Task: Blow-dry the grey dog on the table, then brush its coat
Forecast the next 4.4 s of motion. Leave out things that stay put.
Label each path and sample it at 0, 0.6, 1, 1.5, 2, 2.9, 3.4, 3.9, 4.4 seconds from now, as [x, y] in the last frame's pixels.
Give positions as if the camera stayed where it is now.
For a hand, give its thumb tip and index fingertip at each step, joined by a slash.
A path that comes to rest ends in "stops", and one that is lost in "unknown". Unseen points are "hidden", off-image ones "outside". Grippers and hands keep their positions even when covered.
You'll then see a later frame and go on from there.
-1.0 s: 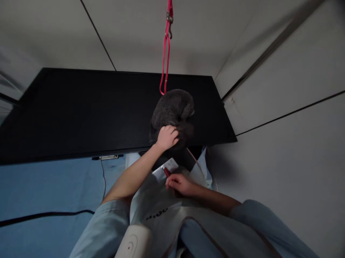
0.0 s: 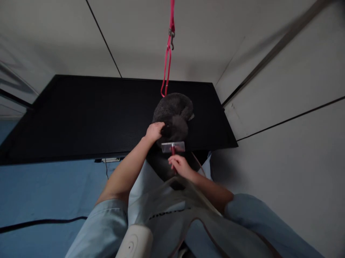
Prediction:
slicker brush with red handle: [173, 149] [166, 151] [164, 137] [162, 144] [161, 160] [158, 159] [163, 137] [159, 171] [165, 151]
grey dog: [172, 117] [171, 116] [168, 116] [165, 117] [165, 119] [166, 119] [168, 116] [171, 119] [172, 115]
left hand: [161, 130]/[163, 130] [160, 131]/[161, 132] [151, 129]/[152, 128] [145, 128]/[147, 129] [143, 128]/[145, 129] [145, 131]/[146, 132] [150, 129]/[148, 132] [161, 124]/[157, 124] [162, 124]/[159, 124]
right hand: [171, 163]/[169, 164] [167, 163]/[164, 164] [162, 155]/[160, 156] [161, 153]/[161, 155] [162, 163]/[162, 166] [162, 162]/[162, 166] [161, 159]/[159, 162] [162, 170]/[160, 175] [165, 161]/[165, 166]

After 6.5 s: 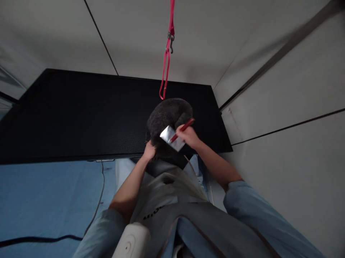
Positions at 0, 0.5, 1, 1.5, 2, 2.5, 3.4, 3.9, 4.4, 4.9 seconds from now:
slicker brush with red handle: [175, 137] [183, 130] [182, 135] [191, 130] [191, 131] [180, 141] [186, 150] [204, 137] [181, 147] [202, 152]
left hand: [162, 142]/[161, 139] [168, 143]/[166, 139] [171, 143]/[168, 139] [170, 140]/[169, 137] [165, 137]/[168, 136] [167, 137]/[170, 136] [176, 137]/[178, 138] [173, 136]/[177, 138] [174, 138]/[178, 139] [174, 139]/[175, 137]
right hand: [179, 126]/[181, 126] [180, 126]/[182, 124] [184, 127]/[186, 126] [190, 126]/[192, 125] [194, 126]/[195, 126] [189, 129]/[191, 127] [199, 143]/[200, 142] [204, 135]/[206, 134] [197, 142]/[199, 141] [206, 150]/[207, 151]

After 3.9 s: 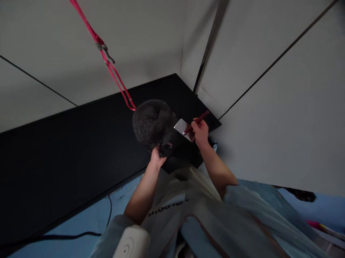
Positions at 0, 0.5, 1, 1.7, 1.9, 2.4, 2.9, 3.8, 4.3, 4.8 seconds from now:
slicker brush with red handle: [187, 129] [172, 148] [192, 142] [186, 119] [174, 128] [180, 125] [198, 117] [187, 145] [209, 133] [198, 145]
grey dog: [155, 127] [155, 126] [156, 126] [157, 123] [154, 123] [155, 122] [162, 121] [160, 126] [162, 127] [163, 128]
left hand: [161, 141]/[165, 141] [162, 142]/[166, 141] [163, 142]/[163, 140] [170, 139]/[170, 141] [172, 138]/[171, 142] [175, 135]/[173, 139] [169, 133]/[171, 132] [167, 147]/[169, 146] unknown
right hand: [187, 127]/[188, 125] [183, 136]/[185, 134] [195, 139]/[197, 138] [185, 118]/[186, 115] [177, 120]/[178, 116] [183, 117]/[185, 113] [198, 114]/[199, 113] [198, 136]/[199, 134] [211, 134]/[212, 133] [209, 139]/[208, 138]

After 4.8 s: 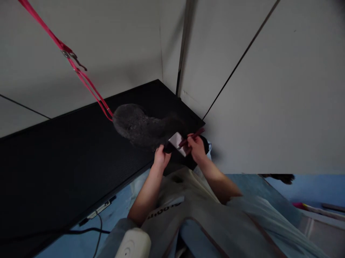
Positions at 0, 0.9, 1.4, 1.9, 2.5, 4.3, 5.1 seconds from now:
slicker brush with red handle: [182, 143] [168, 136] [163, 142] [178, 129] [178, 128] [162, 141] [167, 147]
grey dog: [147, 130] [143, 119] [143, 121] [143, 123] [145, 125] [140, 123] [143, 123]
left hand: [165, 142]/[167, 140] [153, 135]/[153, 134] [151, 138]/[152, 135] [150, 140]/[152, 137] [148, 141]/[152, 137] [155, 138]/[157, 139] [161, 138]/[159, 138]
right hand: [191, 137]/[191, 136] [175, 129]/[177, 126] [170, 127]/[172, 124] [178, 126]/[180, 124] [176, 126]/[178, 124] [162, 159]/[157, 158] [164, 163]/[160, 160]

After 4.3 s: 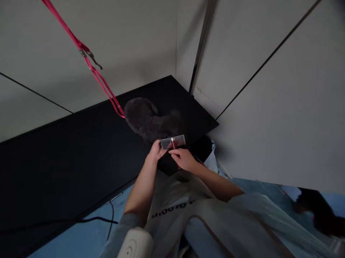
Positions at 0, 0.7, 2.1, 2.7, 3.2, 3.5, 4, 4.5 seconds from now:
slicker brush with red handle: [173, 144] [179, 150] [179, 141] [176, 168] [187, 138] [187, 134] [178, 147] [179, 144]
grey dog: [152, 124] [154, 124] hidden [164, 123] stops
right hand: [173, 163]/[168, 161] [175, 167]/[171, 164] [176, 160]/[171, 157] [180, 175]/[175, 173] [183, 150]/[179, 149] [182, 149]/[177, 147] [178, 151]/[173, 150] [175, 153]/[170, 151]

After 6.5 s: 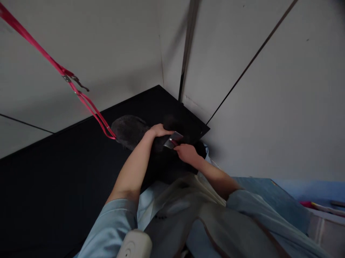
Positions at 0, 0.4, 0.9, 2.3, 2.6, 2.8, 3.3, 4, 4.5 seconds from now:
slicker brush with red handle: [174, 142] [178, 143] [190, 158] [172, 144] [170, 147] [165, 168] [171, 158] [167, 176] [170, 152]
grey dog: [150, 136] [150, 134] [151, 134] [142, 136] [141, 135] [142, 137] [140, 138] [139, 140] [136, 137]
left hand: [173, 133]/[168, 132] [175, 134]/[180, 128] [181, 134]/[181, 133] [173, 131]/[174, 130] [170, 133]/[172, 132] [169, 135]/[172, 134] [170, 137]/[173, 136] stops
right hand: [180, 153]/[176, 152] [185, 152]/[180, 152] [193, 162]/[188, 164] [171, 161]/[166, 160] [167, 165]/[163, 164] [167, 171]/[162, 171] [170, 171]/[166, 172] [170, 177]/[165, 178] [170, 171]/[166, 173]

